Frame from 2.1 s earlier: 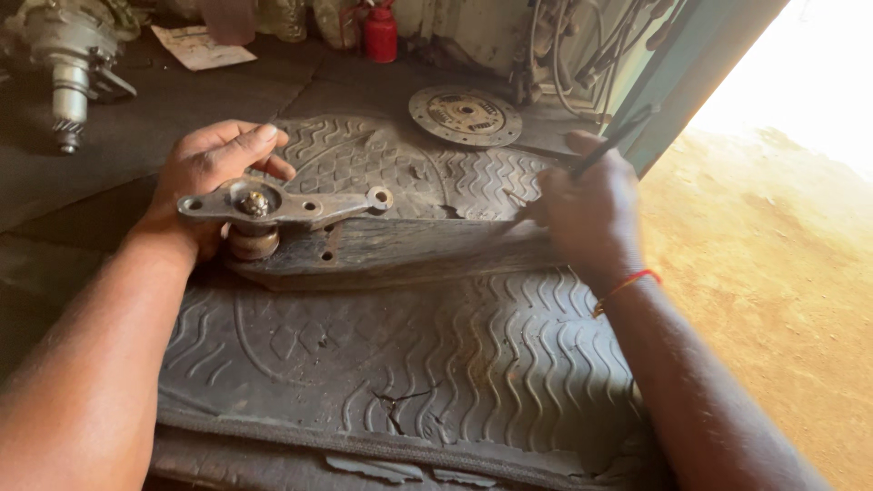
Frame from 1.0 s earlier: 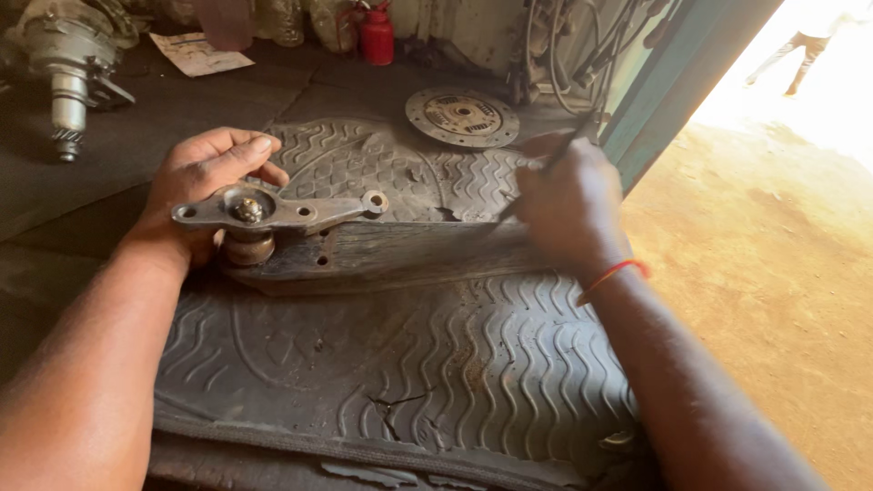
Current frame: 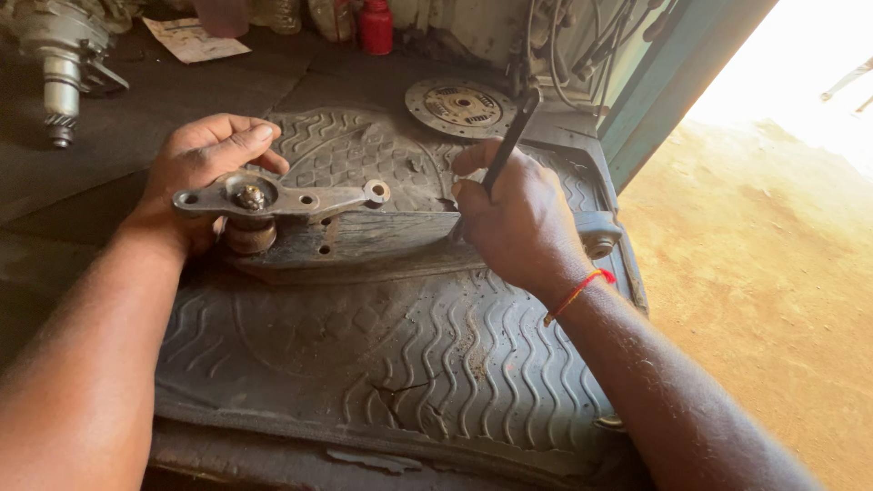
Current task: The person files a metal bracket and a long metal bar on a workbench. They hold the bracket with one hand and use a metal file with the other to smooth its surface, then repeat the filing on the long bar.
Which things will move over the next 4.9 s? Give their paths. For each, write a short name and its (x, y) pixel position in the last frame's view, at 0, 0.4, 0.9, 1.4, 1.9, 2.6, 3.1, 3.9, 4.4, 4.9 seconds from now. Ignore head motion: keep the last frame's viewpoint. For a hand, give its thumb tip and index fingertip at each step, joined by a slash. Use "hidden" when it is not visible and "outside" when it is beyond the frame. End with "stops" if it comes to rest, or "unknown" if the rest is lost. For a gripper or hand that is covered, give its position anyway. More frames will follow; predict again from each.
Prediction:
long metal suspension arm with ball-joint bracket: (396, 240) (392, 237) (390, 241) (387, 240) (387, 246) (390, 237) (381, 238) (402, 235) (410, 222) (402, 227)
flat metal file with black handle: (496, 164) (488, 168) (515, 173) (590, 161) (546, 159) (497, 157) (481, 155) (475, 160) (496, 147) (552, 149)
left hand: (261, 128)/(271, 142) (262, 128)/(271, 145) (260, 131)/(270, 142) (256, 135)/(266, 142) (257, 135)/(267, 144) (257, 133)/(269, 142) (241, 127)/(255, 136) (433, 253)/(421, 187) (439, 265)/(414, 201) (430, 256)/(414, 210)
right hand: (482, 183)/(486, 166) (482, 193)/(482, 176) (511, 185)/(509, 171) (546, 159)/(548, 147) (518, 163)/(515, 155) (473, 162)/(471, 153) (463, 163)/(457, 152) (453, 159)/(455, 151) (466, 154)/(467, 143) (526, 141)/(532, 116)

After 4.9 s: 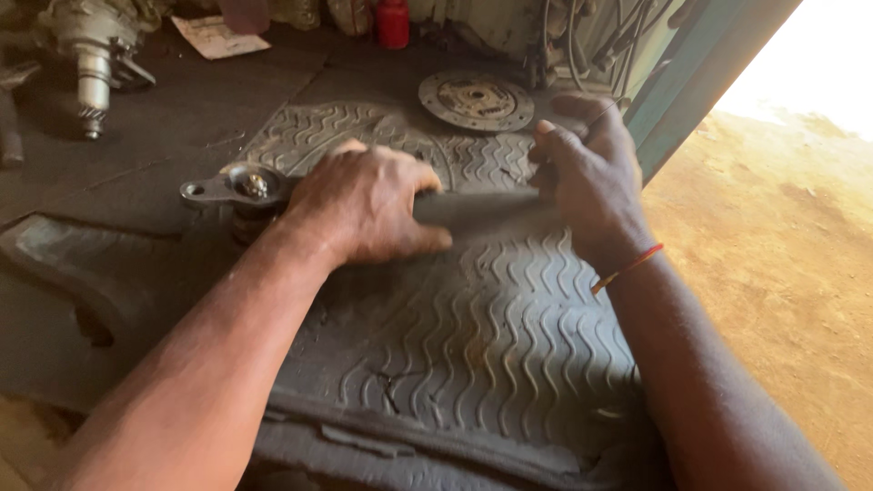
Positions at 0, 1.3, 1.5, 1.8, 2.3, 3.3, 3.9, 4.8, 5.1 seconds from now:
long metal suspension arm with ball-joint bracket: (416, 215) (409, 197) (406, 199) (400, 202) (396, 202) (429, 197) (423, 204) (419, 198) (414, 200)
flat metal file with black handle: (573, 136) (616, 138) (545, 143) (631, 145) (568, 132) (606, 144) (562, 132) (545, 133) (556, 133)
left hand: (443, 245)/(429, 198) (432, 231)/(404, 176) (432, 231)/(402, 178) (427, 236)/(407, 178) (426, 237)/(405, 178) (442, 234)/(420, 175) (448, 238)/(429, 178) (446, 236)/(425, 174) (444, 237)/(422, 175)
right hand: (545, 128)/(553, 102) (570, 135)/(583, 129) (528, 151)/(532, 145) (595, 136)/(606, 133) (559, 141)/(562, 138) (572, 147)/(568, 135) (544, 148)/(550, 145) (534, 145)/(539, 143) (535, 146)/(539, 140)

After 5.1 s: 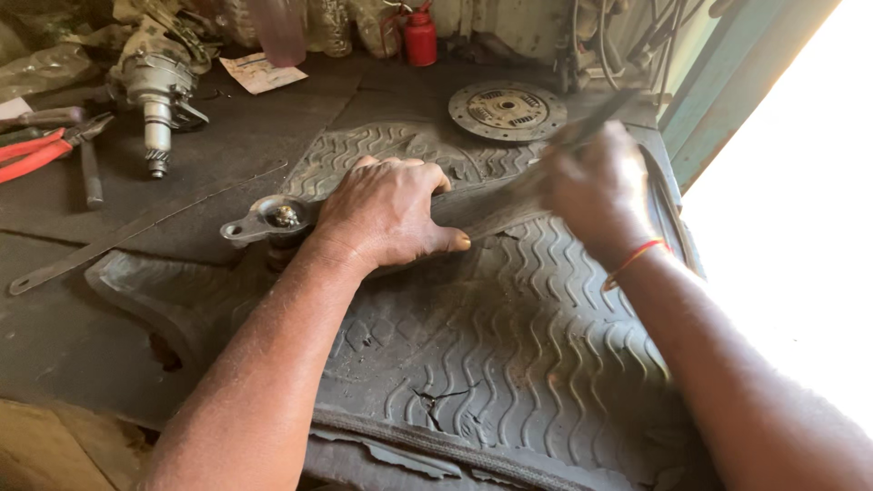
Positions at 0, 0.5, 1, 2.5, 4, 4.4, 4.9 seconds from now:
long metal suspension arm with ball-joint bracket: (434, 213) (429, 214) (427, 213) (414, 211) stops
flat metal file with black handle: (573, 136) (533, 146) (544, 144) (672, 118) (576, 152) (559, 157) (532, 155)
left hand: (465, 248)/(440, 188) (461, 247)/(436, 189) (457, 248)/(435, 191) (456, 206)/(420, 222) (460, 244)/(428, 206) stops
right hand: (551, 151)/(556, 145) (527, 165)/(530, 166) (528, 163)/(532, 164) (624, 123)/(634, 114) (546, 165)/(550, 155) (533, 166)/(539, 157) (510, 172)/(511, 162)

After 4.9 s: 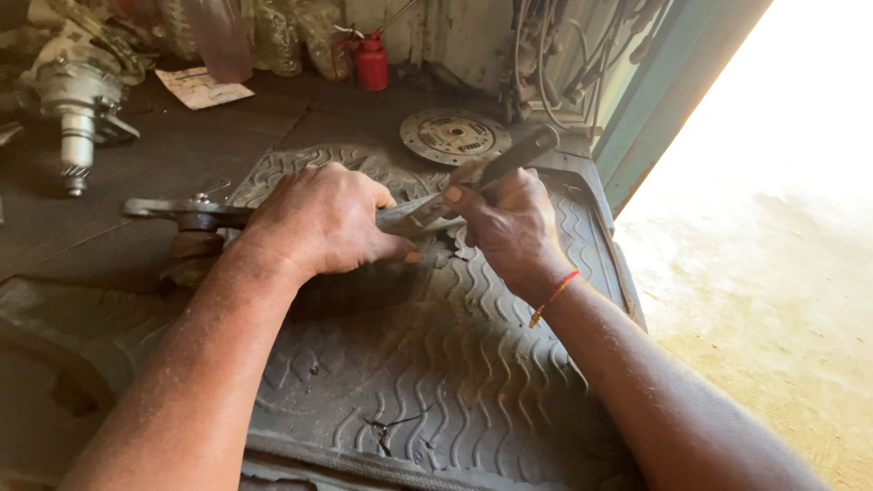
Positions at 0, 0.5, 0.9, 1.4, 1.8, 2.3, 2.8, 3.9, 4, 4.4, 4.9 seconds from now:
long metal suspension arm with ball-joint bracket: (371, 222) (365, 229) (366, 228) (369, 214) (329, 224) (330, 229) (333, 225) (366, 237) (364, 238) (366, 251) (364, 246)
flat metal file with black handle: (484, 175) (613, 154) (597, 157) (560, 168) (605, 170) (585, 168) (577, 164) (579, 169) (580, 167) (558, 185) (555, 192)
left hand: (414, 264)/(385, 224) (405, 268)/(384, 223) (407, 267)/(384, 225) (418, 246)/(391, 209) (462, 198)/(437, 200) (467, 212)/(444, 207) (425, 214)/(419, 204) (463, 196)/(429, 214) (461, 209)/(424, 212) (418, 205)/(395, 204) (405, 159)/(384, 155)
right hand: (464, 190)/(464, 180) (580, 151)/(589, 146) (565, 162)/(564, 159) (535, 168)/(528, 168) (558, 168)/(548, 170) (549, 171)/(542, 173) (530, 176)/(519, 181) (541, 180)/(540, 173) (544, 179)/(542, 174) (555, 177)/(550, 172) (556, 178)/(549, 183)

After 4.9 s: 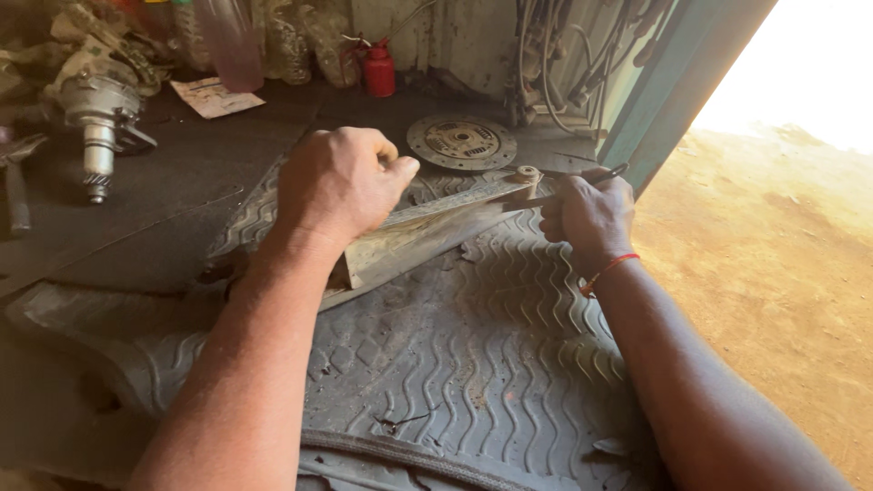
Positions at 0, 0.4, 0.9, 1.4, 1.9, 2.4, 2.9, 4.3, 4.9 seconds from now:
flat metal file with black handle: (562, 194) (546, 196) (515, 209) (540, 196) (494, 214) (460, 215) (510, 202) (477, 211) (509, 199)
left hand: (414, 164)/(394, 160) (416, 165)/(396, 162) (420, 169)/(398, 167) (414, 179)/(393, 170) (416, 180)/(394, 168) (420, 173)/(400, 177) (415, 173)/(395, 176) stops
right hand: (563, 180)/(556, 184) (543, 182)/(539, 190) (525, 186)/(521, 198) (527, 183)/(523, 192) (503, 198)/(496, 200) (476, 207)/(466, 209) (496, 197)/(486, 198) (491, 205)/(487, 201) (501, 187)/(493, 188)

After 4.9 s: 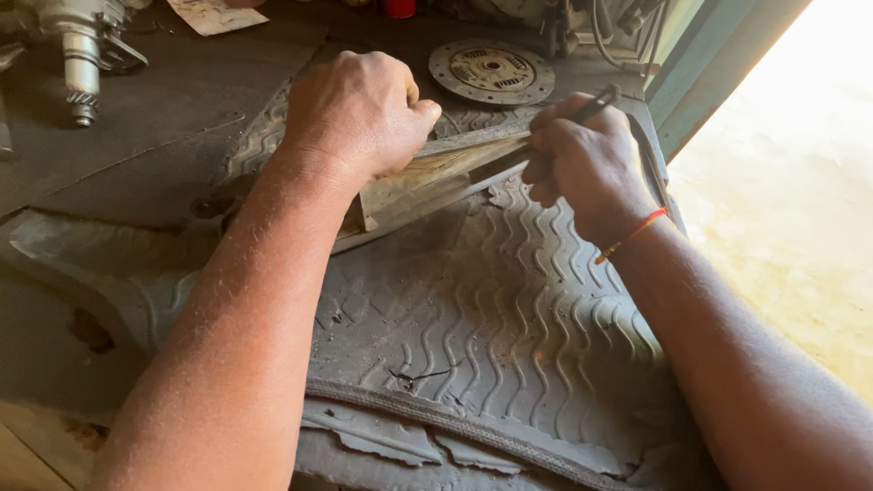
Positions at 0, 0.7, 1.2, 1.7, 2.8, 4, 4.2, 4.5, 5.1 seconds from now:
flat metal file with black handle: (543, 140) (571, 121) (532, 174) (535, 194) (576, 161) (481, 196) (440, 209) (446, 208) (436, 212)
right hand: (534, 126)/(524, 127) (518, 136)/(506, 120) (525, 194)/(487, 154) (533, 190)/(504, 168) (556, 156)/(538, 143) (474, 194)/(453, 183) (446, 216)/(429, 199) (448, 225)/(429, 204) (433, 230)/(411, 209)

